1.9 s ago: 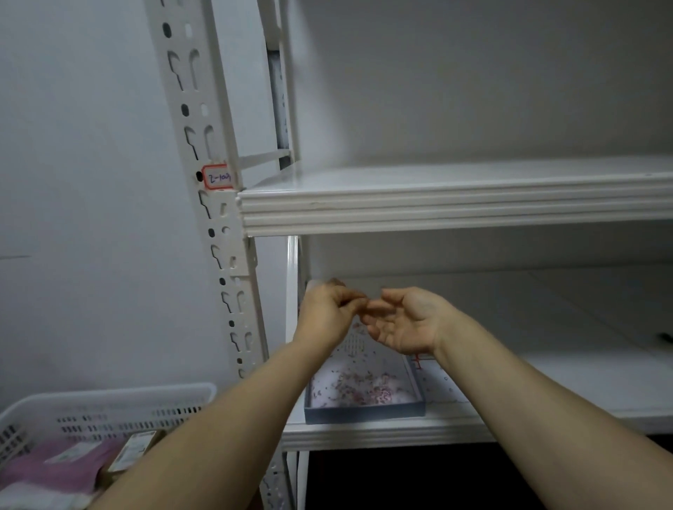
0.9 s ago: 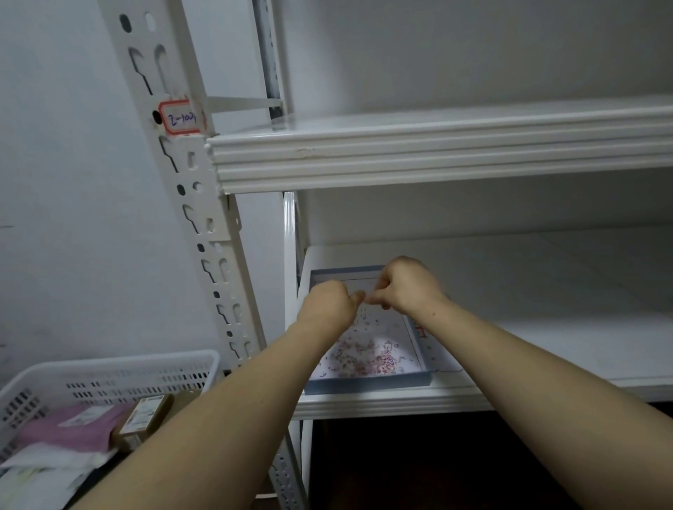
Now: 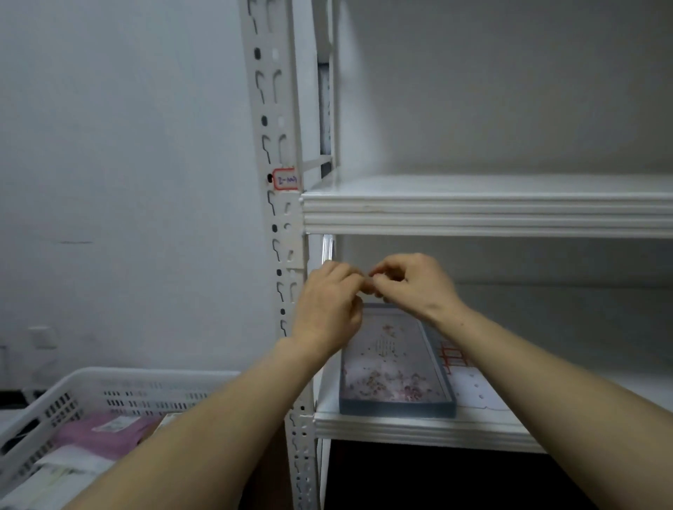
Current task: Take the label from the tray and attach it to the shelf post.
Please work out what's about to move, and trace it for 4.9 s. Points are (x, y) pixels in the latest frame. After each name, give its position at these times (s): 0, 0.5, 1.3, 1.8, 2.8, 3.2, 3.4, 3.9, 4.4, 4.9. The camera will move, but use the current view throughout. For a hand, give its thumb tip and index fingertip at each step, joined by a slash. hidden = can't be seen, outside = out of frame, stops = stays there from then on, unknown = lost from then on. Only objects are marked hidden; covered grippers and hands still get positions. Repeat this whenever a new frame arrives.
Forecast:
left hand: (349, 289)/(366, 285) (321, 235)/(262, 169) (307, 237)/(276, 184) (311, 234)/(275, 179) (314, 236)/(276, 177) (313, 237)/(278, 178) (312, 236)/(276, 178) (312, 237)/(275, 177) (296, 162)/(299, 179) (288, 165)/(295, 183)
right hand: (375, 275)/(365, 279) (317, 178)/(311, 171) (306, 168)/(295, 166) (295, 189)/(296, 186) (300, 183)/(285, 166) (302, 187)/(281, 158) (302, 186)/(285, 157) (302, 191)/(284, 162) (309, 158)/(291, 158) (303, 166)/(296, 176)

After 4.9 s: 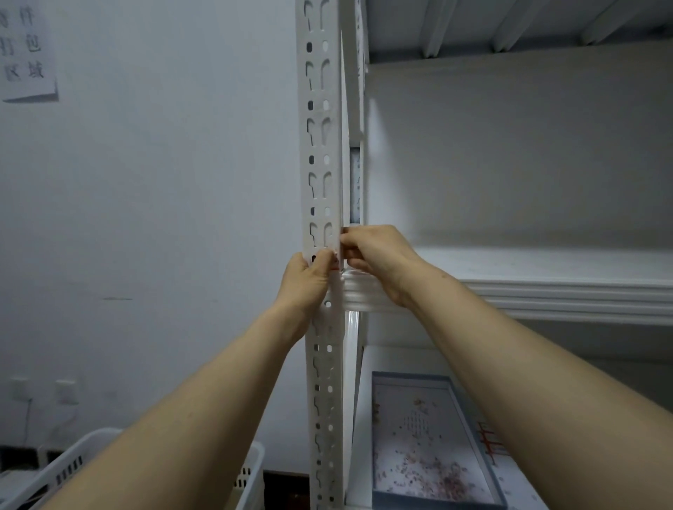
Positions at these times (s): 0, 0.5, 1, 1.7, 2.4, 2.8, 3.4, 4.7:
left hand: (330, 247)/(336, 263) (336, 248)/(341, 266) (333, 247)/(320, 261) (336, 249)/(331, 270) (338, 252)/(334, 263) (335, 252)/(338, 273) (303, 236)/(343, 252) (302, 235)/(344, 254)
right hand: (344, 248)/(336, 256) (343, 249)/(340, 250) (343, 252)/(347, 257) (343, 255)/(335, 259) (355, 264)/(332, 258) (348, 259)/(329, 246) (330, 251)/(335, 250) (343, 268)/(350, 268)

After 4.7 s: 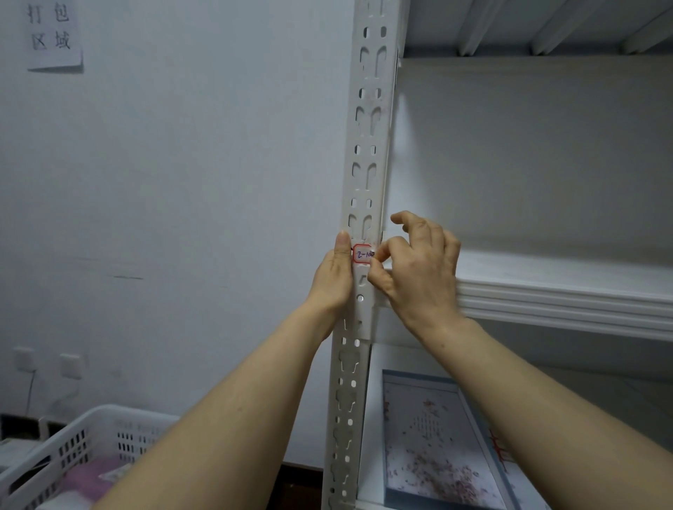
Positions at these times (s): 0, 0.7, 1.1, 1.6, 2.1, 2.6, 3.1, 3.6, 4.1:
left hand: (341, 226)/(381, 249) (343, 228)/(381, 254) (344, 228)/(379, 255) (344, 228)/(370, 251) (343, 231)/(376, 259) (345, 229)/(379, 254) (368, 269)/(380, 256) (458, 326)/(459, 309) (444, 356)/(447, 380)
right hand: (379, 263)/(386, 263) (377, 251)/(382, 254) (380, 252)/(384, 256) (374, 253)/(381, 247) (383, 260)/(385, 253) (391, 257)/(397, 256) (411, 279)/(409, 282) (457, 337)/(463, 339) (473, 358)/(483, 366)

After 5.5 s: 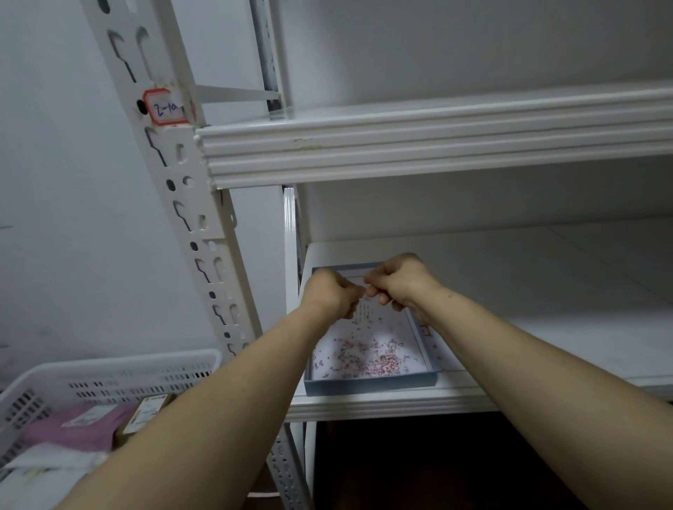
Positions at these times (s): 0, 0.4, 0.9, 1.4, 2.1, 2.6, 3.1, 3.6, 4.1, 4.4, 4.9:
left hand: (363, 289)/(358, 303) (371, 284)/(352, 300) (343, 263)/(353, 298) (336, 264)/(336, 251) (244, 188)/(132, 127) (228, 196)/(188, 169) (231, 195)/(189, 173) (229, 196)/(186, 168) (230, 198)/(189, 171) (229, 195)/(188, 168) (233, 190)/(188, 169)
right hand: (371, 277)/(366, 283) (374, 282)/(375, 286) (378, 290)/(375, 290) (356, 261)/(356, 271) (187, 102)/(188, 106) (197, 107)/(205, 118) (207, 134)/(196, 110) (203, 102)/(212, 107) (205, 66)/(172, 70) (153, 88)/(161, 85) (160, 88)/(169, 88)

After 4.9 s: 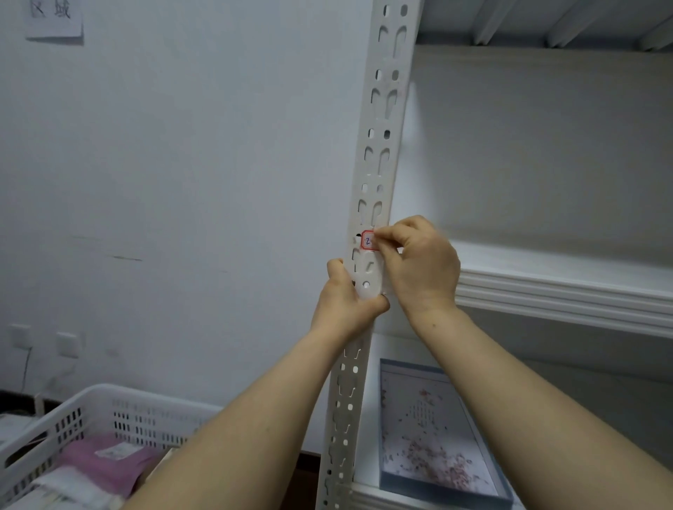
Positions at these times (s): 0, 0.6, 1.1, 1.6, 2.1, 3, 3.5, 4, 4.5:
right hand: (376, 231)/(376, 230) (377, 241)/(377, 244) (374, 237)/(382, 233) (372, 219)/(383, 209) (381, 231)/(392, 221) (378, 225)/(379, 222) (396, 250)/(393, 250) (381, 234)/(387, 222) (379, 234)/(380, 232)

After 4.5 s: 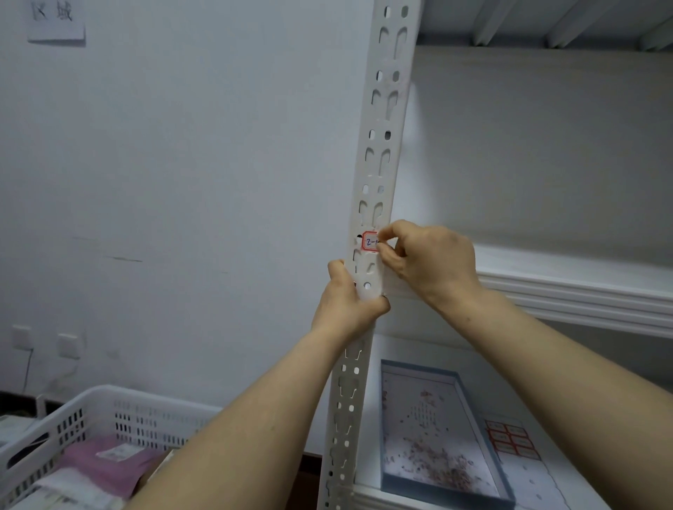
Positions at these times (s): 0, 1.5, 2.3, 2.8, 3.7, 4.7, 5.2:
left hand: (384, 299)/(356, 274) (383, 299)/(355, 275) (382, 298)/(354, 276) (383, 299)/(355, 274) (382, 299)/(356, 274) (382, 300)/(355, 273) (385, 306)/(332, 275)
right hand: (380, 235)/(381, 233) (378, 241)/(383, 241) (392, 272)/(396, 251) (392, 267)/(399, 250) (398, 250)/(402, 252) (403, 274)/(406, 252) (418, 273)/(415, 282)

